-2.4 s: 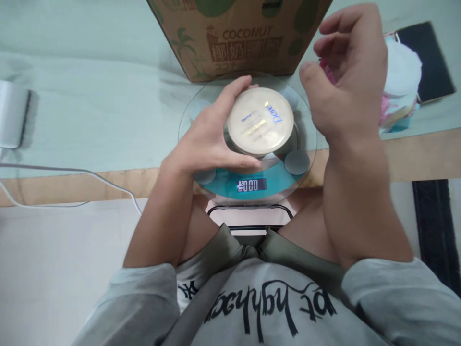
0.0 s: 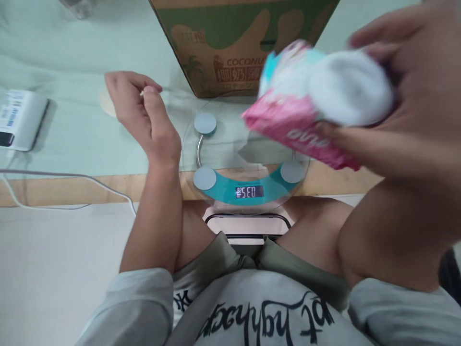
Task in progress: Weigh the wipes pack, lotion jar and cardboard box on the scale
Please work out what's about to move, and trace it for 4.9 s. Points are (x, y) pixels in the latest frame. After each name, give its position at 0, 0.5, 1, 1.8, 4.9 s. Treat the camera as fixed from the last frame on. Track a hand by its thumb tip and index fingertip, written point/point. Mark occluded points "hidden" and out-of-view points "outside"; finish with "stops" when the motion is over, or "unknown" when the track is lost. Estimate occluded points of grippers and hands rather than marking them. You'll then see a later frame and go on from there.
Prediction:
pink wipes pack with white lid: (317, 106) (250, 148) (255, 146) (251, 146) (355, 105)
left hand: (145, 94)/(159, 96) (154, 76)/(174, 131) (173, 86)/(170, 118) (166, 95)/(153, 117) unknown
right hand: (320, 131)/(322, 58) (258, 169)/(248, 121) (346, 96)/(353, 110) (257, 161)/(240, 120) (406, 213)/(390, 223)

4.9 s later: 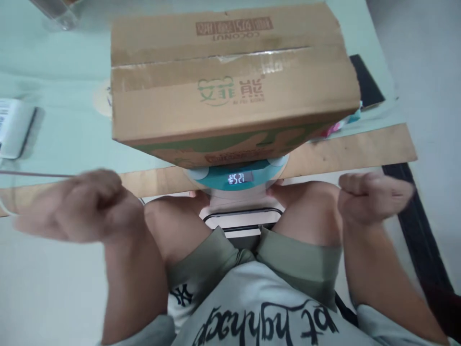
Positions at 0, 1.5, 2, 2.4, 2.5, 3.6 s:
pink wipes pack with white lid: (339, 125) (339, 125) (339, 125) hidden hidden (318, 93)
coconut-print cardboard box: (232, 91) hidden (220, 54) stops

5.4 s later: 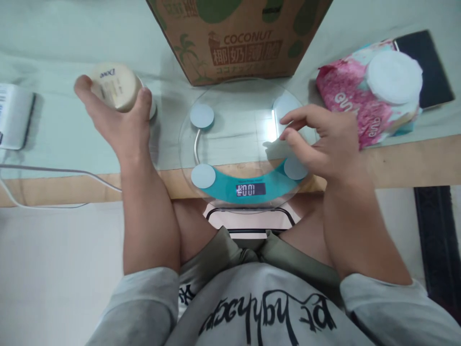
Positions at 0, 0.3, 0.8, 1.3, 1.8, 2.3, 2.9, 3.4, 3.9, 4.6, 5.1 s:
cream Dove lotion jar: (119, 90) (109, 70) (252, 125) (253, 126) (253, 126) (253, 126) (128, 77) (119, 98) stops
pink wipes pack with white lid: (370, 94) (370, 94) (370, 94) (370, 94) (370, 94) (370, 94) (370, 94) (366, 91) (356, 73) (259, 136) (259, 134)
left hand: (144, 106)/(83, 81) (161, 123)/(68, 55) (259, 167)/(239, 98) (169, 120)/(150, 146) (174, 112)/(154, 144) (198, 114)/(188, 96) (167, 110)/(63, 43) unknown
right hand: (285, 132)/(277, 125) (298, 115)/(291, 114) (294, 115)/(288, 115) (310, 100)/(318, 134) (307, 103)/(316, 134) (314, 99)/(324, 135) (376, 83)/(367, 113) (353, 109)/(417, 48) (343, 105)/(432, 6) (298, 120)/(293, 94) (400, 81)/(393, 110)

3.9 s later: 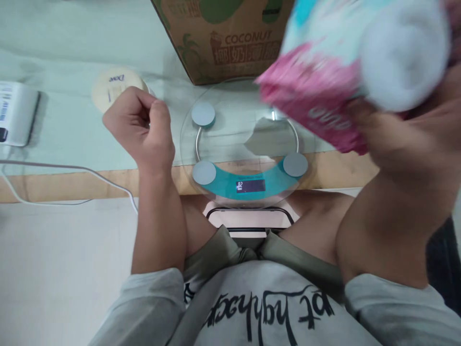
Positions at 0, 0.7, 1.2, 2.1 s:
pink wipes pack with white lid: (349, 72) (259, 133) stops
left hand: (152, 108)/(159, 124) (238, 138)/(240, 101) (180, 107)/(162, 137) (190, 116)/(167, 141)
right hand: (338, 103)/(419, 10) (295, 117)/(291, 93) (393, 80)/(387, 109) (277, 148)/(308, 71)

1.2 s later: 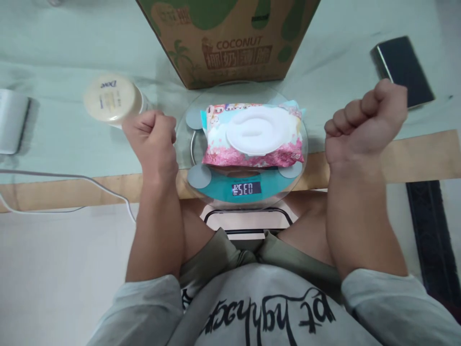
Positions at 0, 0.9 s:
left hand: (173, 113)/(156, 143) (183, 121)/(161, 146)
right hand: (380, 84)/(376, 111) (270, 151)/(297, 77)

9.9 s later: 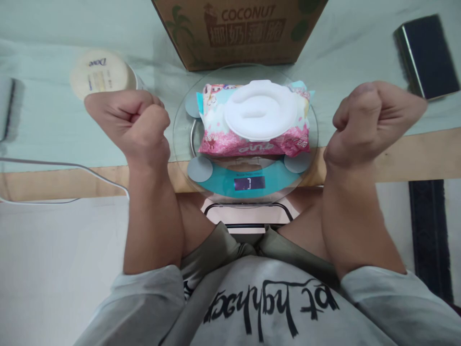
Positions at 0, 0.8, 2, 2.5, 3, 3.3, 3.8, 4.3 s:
cream Dove lotion jar: (104, 79) (104, 79) (104, 79) (104, 79) (108, 81) (140, 71) (259, 130) (259, 130)
pink wipes pack with white lid: (255, 120) (255, 120) (252, 119) (397, 61) (374, 75) (370, 82) stops
left hand: (156, 100)/(135, 133) (148, 112)/(121, 140) (132, 99)/(102, 137) unknown

